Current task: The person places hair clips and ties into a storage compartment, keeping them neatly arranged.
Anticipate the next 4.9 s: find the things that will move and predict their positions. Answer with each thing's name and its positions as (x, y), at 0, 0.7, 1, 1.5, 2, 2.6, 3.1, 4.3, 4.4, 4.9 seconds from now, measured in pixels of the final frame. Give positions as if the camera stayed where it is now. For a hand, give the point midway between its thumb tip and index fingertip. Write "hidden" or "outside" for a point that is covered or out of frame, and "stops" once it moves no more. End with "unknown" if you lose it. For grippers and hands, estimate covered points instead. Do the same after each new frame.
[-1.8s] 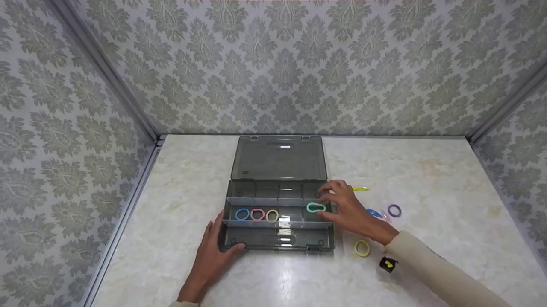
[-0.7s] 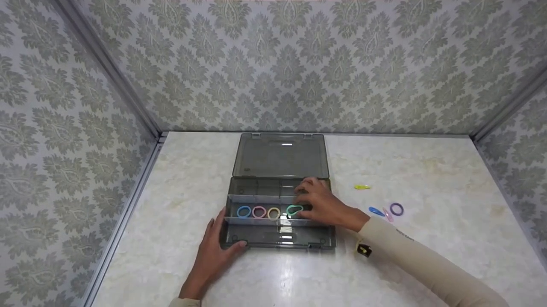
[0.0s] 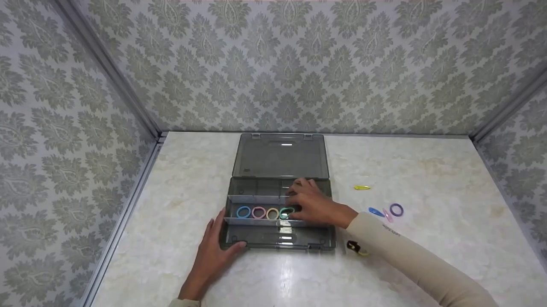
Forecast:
right hand: (282, 211) (288, 211) (296, 209) (313, 199) (337, 190) (356, 186) (363, 185) stops

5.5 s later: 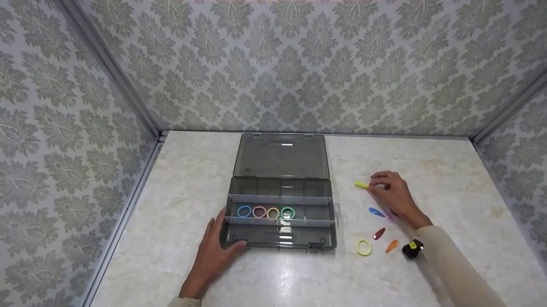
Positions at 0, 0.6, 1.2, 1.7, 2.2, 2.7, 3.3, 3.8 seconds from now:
yellow hair clip: (362, 184) (350, 179) (329, 177) (309, 179) (298, 182) (287, 184) (274, 189) (266, 191)
right hand: (363, 184) (351, 180) (331, 177) (310, 178) (300, 181) (288, 181) (275, 186) (266, 186)

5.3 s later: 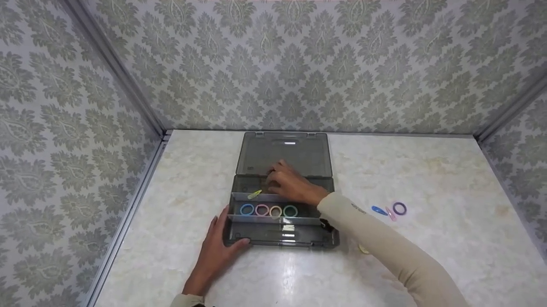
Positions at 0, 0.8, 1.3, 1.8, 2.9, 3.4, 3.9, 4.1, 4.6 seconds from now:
right hand: (262, 186) (290, 186) (310, 188) (333, 186) (376, 201) (386, 202) (392, 201) stops

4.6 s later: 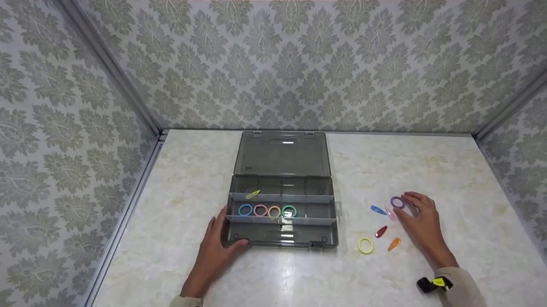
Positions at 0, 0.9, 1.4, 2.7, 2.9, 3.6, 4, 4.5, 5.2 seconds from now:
purple hair tie: (397, 202) (396, 201) (388, 196) (336, 202) (327, 204) (314, 206) (311, 209) (304, 210) (303, 212)
right hand: (392, 201) (389, 199) (382, 196) (330, 202) (322, 203) (308, 205) (304, 208) (297, 210) (303, 208)

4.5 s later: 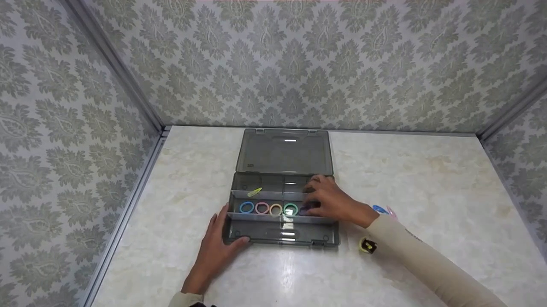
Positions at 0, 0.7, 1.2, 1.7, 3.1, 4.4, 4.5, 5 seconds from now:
yellow hair tie: (366, 245) (366, 245) (366, 245) (366, 245) (367, 244) (355, 212) (351, 210) (335, 204)
right hand: (299, 208) (305, 206) (329, 203) (350, 213) (360, 242) (349, 213) (346, 210) (330, 204)

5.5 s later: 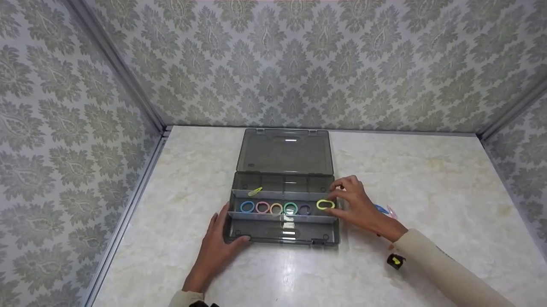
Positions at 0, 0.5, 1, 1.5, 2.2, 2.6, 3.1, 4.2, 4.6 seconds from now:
right hand: (320, 204) (317, 205) (316, 207) (315, 207) (332, 195) (350, 199) (370, 206) (376, 210) (376, 209)

